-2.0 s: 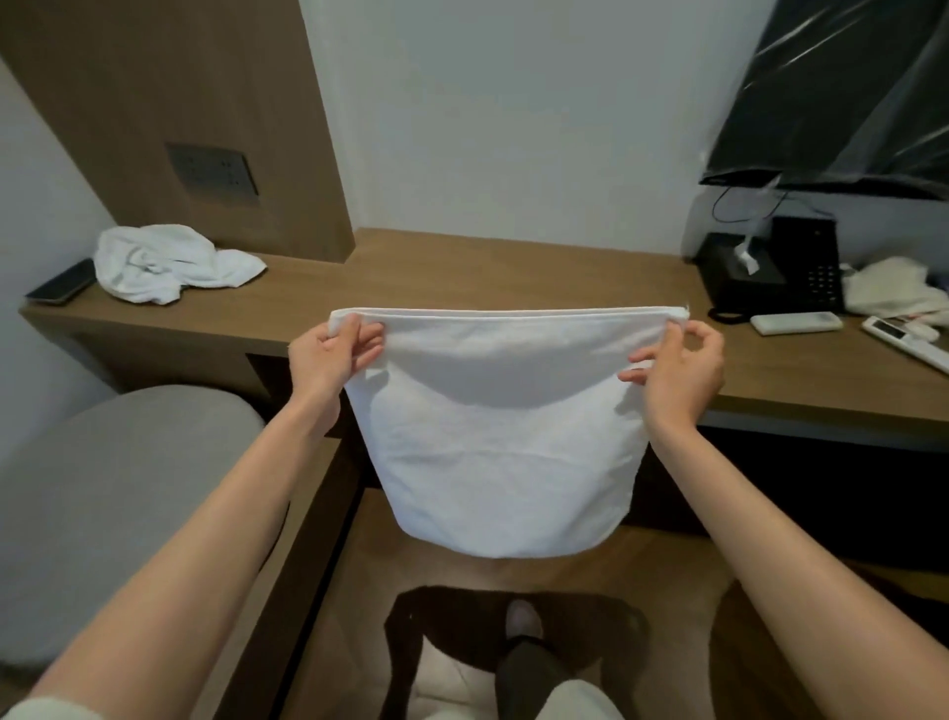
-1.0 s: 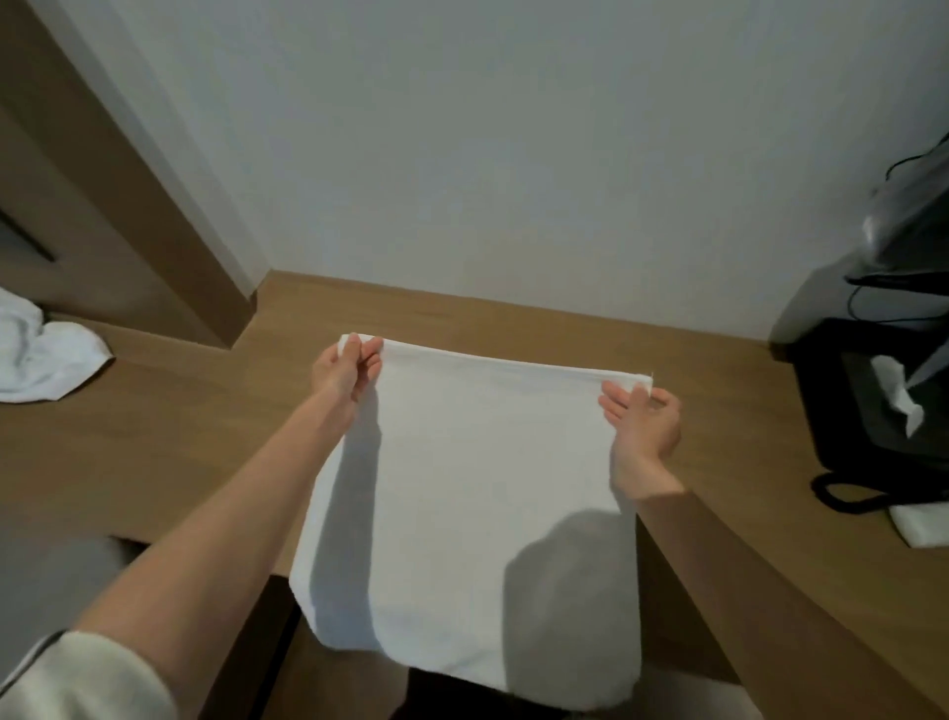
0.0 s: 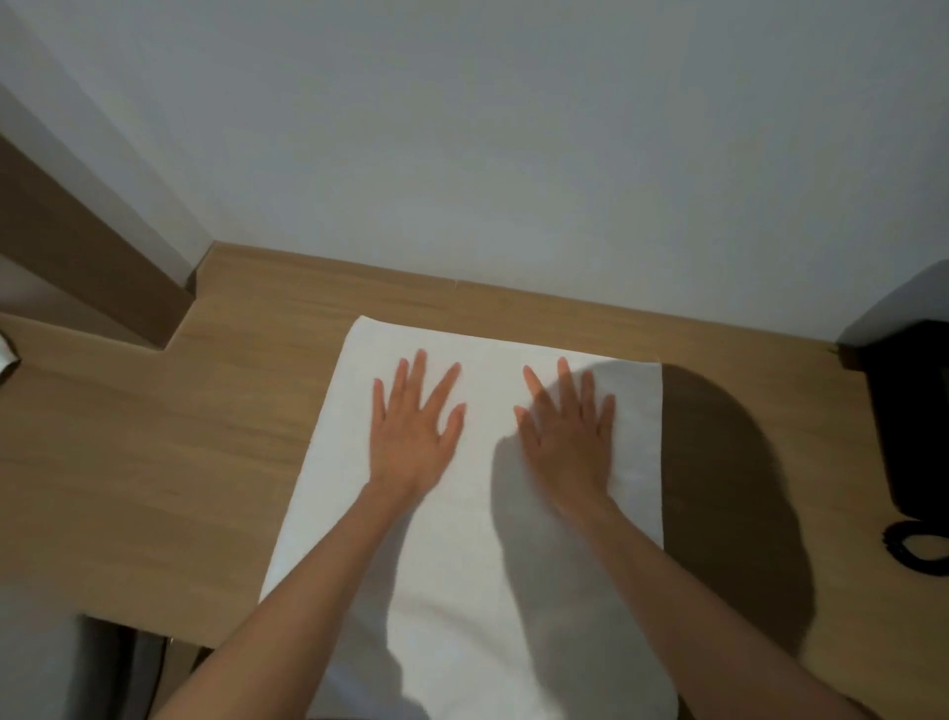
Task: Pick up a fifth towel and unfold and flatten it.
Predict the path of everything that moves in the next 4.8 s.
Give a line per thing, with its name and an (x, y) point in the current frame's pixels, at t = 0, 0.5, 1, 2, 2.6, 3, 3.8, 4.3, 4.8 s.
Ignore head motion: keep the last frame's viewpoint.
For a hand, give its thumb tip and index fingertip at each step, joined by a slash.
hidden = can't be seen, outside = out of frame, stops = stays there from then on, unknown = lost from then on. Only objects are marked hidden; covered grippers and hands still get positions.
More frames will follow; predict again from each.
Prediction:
white hand towel: (482, 512) (481, 524) (476, 538) (462, 582) (464, 581) (477, 581) (478, 586) (468, 631) (486, 548)
left hand: (455, 404)/(448, 358) (435, 432)/(408, 381) (380, 499)/(362, 445) (381, 719)/(375, 611) (232, 698)/(303, 636) (237, 690)/(270, 639) (259, 705)/(267, 719) (177, 703)/(204, 681) (242, 532)/(250, 518)
right hand: (525, 407)/(534, 363) (541, 431)/(564, 380) (581, 520)/(596, 470) (647, 713)/(688, 685) outside outside outside outside (726, 651)/(729, 665)

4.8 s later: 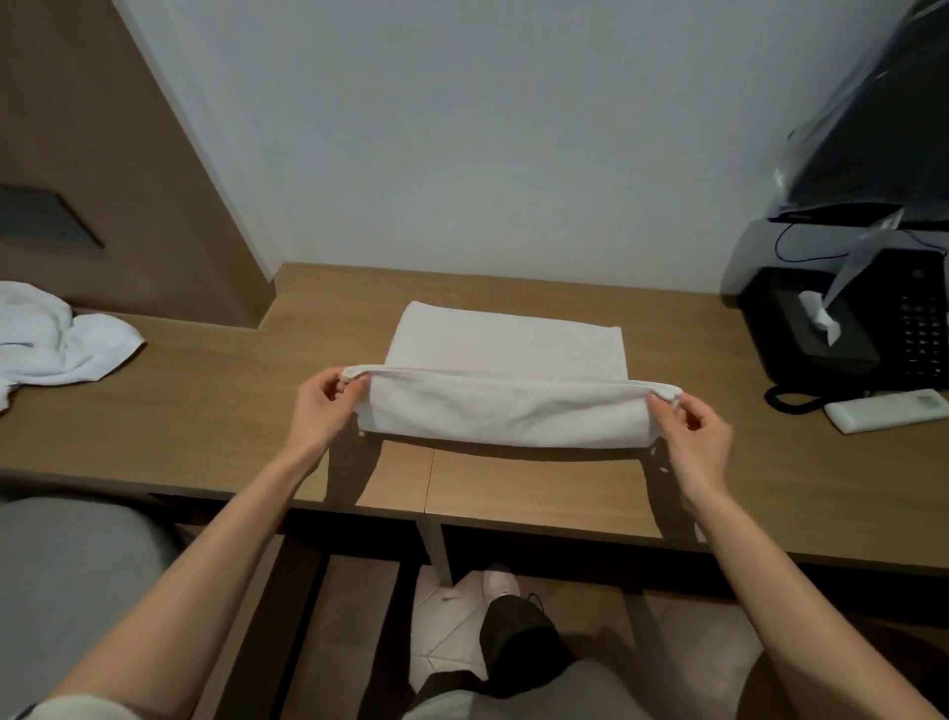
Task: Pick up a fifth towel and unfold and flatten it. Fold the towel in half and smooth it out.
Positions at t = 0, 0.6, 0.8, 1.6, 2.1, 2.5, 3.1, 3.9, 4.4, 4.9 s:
white hand towel: (510, 384) (512, 365) (510, 365) (515, 360) (511, 362) (509, 363) (511, 362) (508, 365) (508, 368) (483, 413)
left hand: (364, 377)/(364, 374) (398, 291)/(400, 314) (406, 292)/(410, 310) (423, 287)/(411, 278) (503, 333)/(497, 311) (454, 329)/(443, 304) (506, 345)/(494, 320) (417, 336)/(404, 320) (421, 331)/(417, 316) (375, 380)/(371, 359)
right hand: (650, 396)/(653, 404) (623, 318)/(623, 324) (617, 321)/(619, 331) (610, 317)/(618, 301) (508, 338)/(510, 317) (556, 344)/(564, 316) (520, 357)/(530, 325) (587, 357)/(607, 342) (588, 352)/(605, 341) (579, 380)/(585, 362)

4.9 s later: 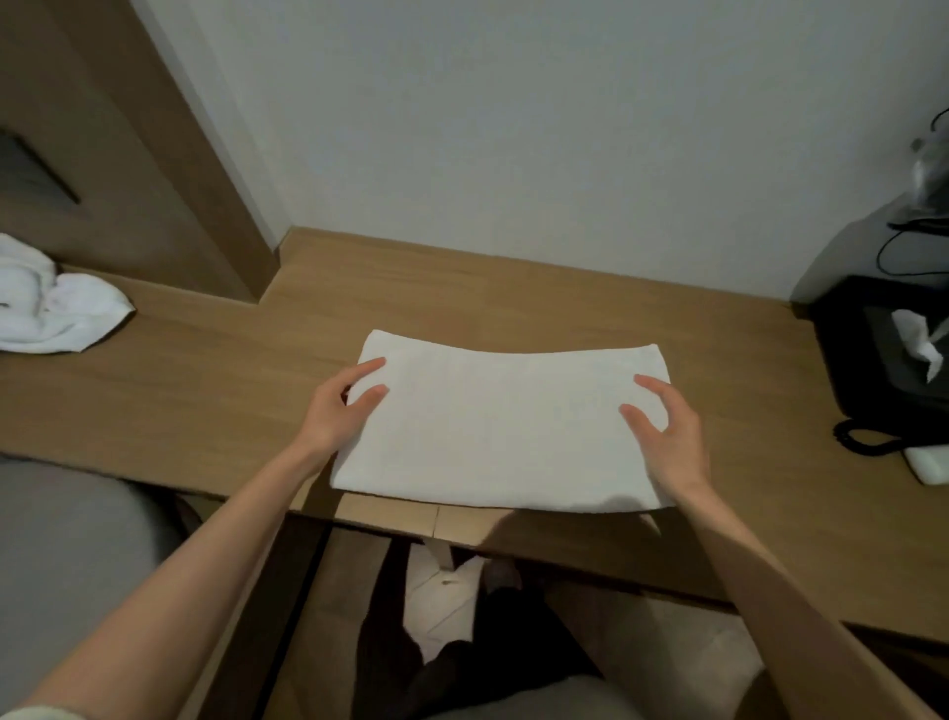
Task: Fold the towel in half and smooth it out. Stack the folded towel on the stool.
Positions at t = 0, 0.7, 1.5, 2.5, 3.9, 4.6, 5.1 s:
white hand towel: (507, 428) (448, 612) outside hidden outside outside outside
left hand: (386, 383)/(384, 357) (256, 603)/(253, 548) outside unknown
right hand: (624, 403)/(633, 380) (604, 576)/(610, 531) outside unknown

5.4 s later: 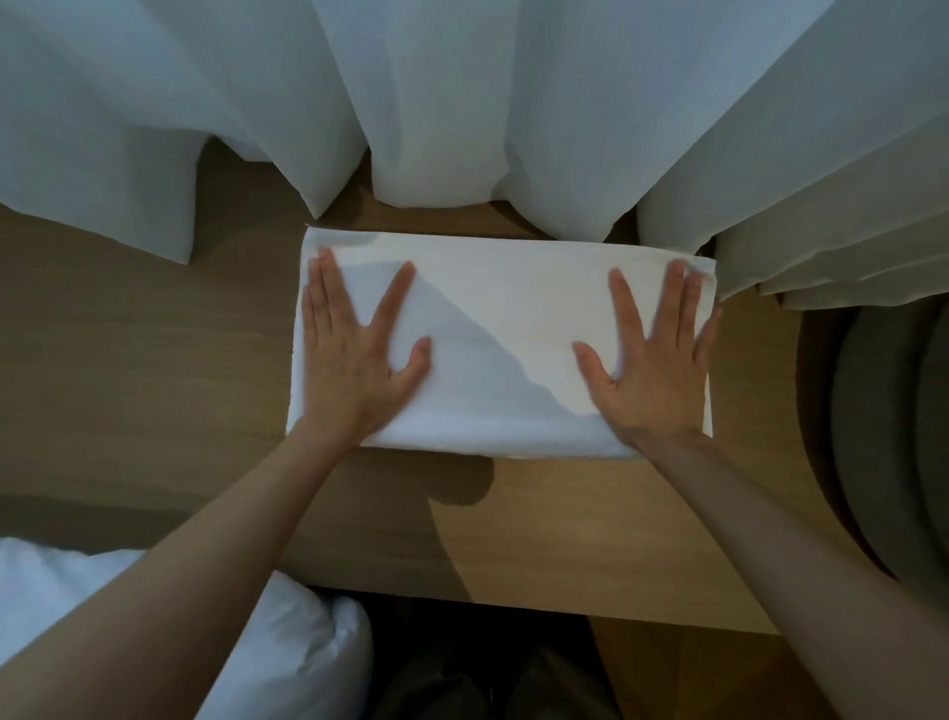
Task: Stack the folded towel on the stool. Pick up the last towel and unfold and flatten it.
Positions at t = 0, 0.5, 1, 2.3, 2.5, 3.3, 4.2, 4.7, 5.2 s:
white hand towel: (504, 343) (533, 327) (533, 327) (533, 327) hidden hidden hidden hidden hidden
left hand: (423, 332)/(397, 263) (463, 390)/(447, 328) outside/(915, 632) unknown
right hand: (582, 338)/(623, 273) (642, 423)/(661, 364) outside unknown

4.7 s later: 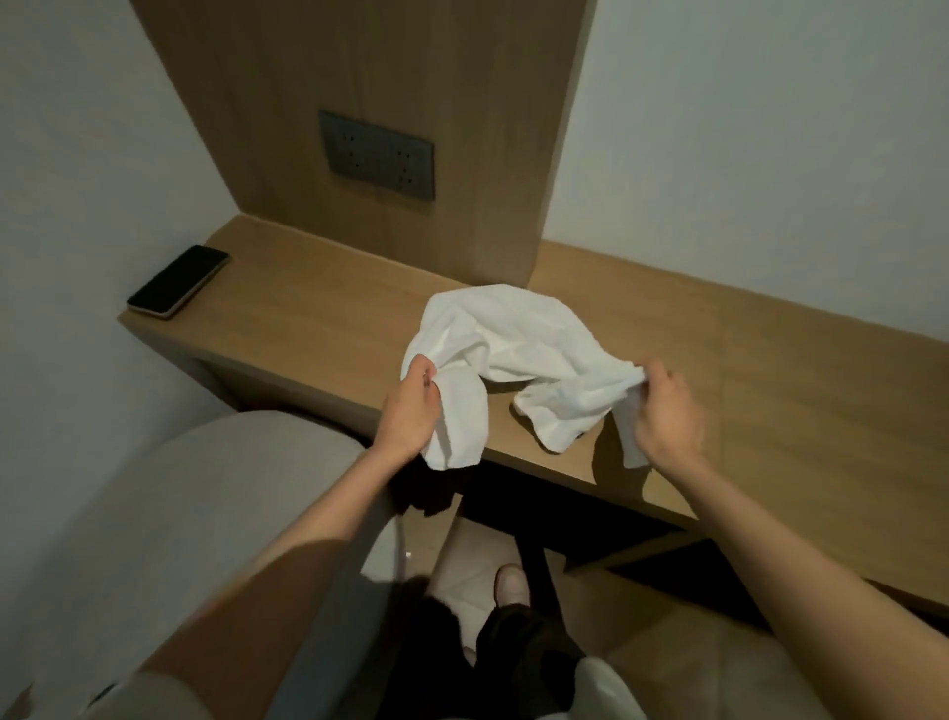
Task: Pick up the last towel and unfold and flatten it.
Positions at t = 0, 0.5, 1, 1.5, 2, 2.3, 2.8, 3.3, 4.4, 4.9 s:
white hand towel: (507, 349) (690, 402) (688, 408) (760, 414) outside outside (828, 518) (791, 445) (788, 402) (788, 403)
left hand: (425, 382)/(429, 384) (618, 414)/(631, 416) (645, 442)/(592, 462) (626, 476)/(602, 440) (623, 615)/(650, 575) (564, 570)/(586, 536) (593, 368)/(599, 350) (612, 287)/(604, 284) (800, 341)/(782, 314) (770, 338)/(761, 307)
right hand: (644, 385)/(637, 384) (793, 459)/(779, 434) (716, 488)/(712, 473) outside/(916, 459) outside outside outside outside (875, 351)/(902, 335) (855, 355)/(868, 332)

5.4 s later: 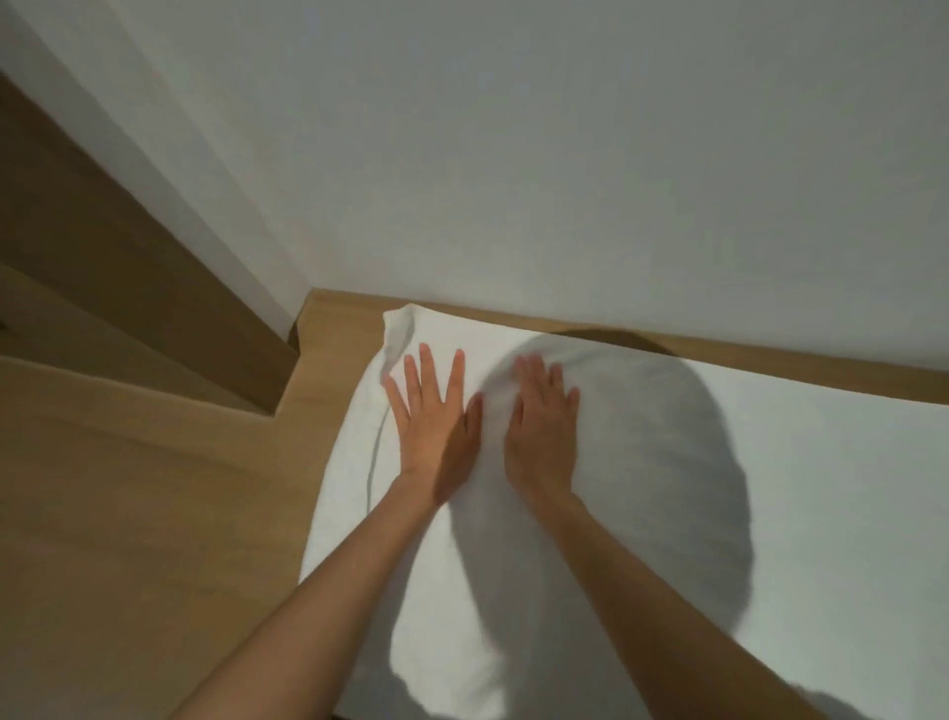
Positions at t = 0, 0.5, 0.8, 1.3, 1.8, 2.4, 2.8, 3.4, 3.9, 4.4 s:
white hand towel: (652, 542) (610, 524) (612, 553) (589, 569) (605, 596) (611, 620) (640, 635) (640, 635) (663, 584) (687, 586)
left hand: (473, 392)/(454, 347) (402, 363)/(393, 322) (438, 435)/(415, 385) (350, 511)/(350, 453) (395, 573)/(389, 507) (280, 633)/(243, 575) (418, 631)/(398, 548) (816, 574)/(810, 495) (888, 523)/(869, 461) (854, 508)/(836, 458)
right hand: (524, 396)/(525, 351) (482, 396)/(506, 353) (507, 421)/(511, 378) (472, 509)/(490, 459) (453, 577)/(468, 518) (464, 603)/(473, 541) (569, 640)/(587, 576) outside outside outside

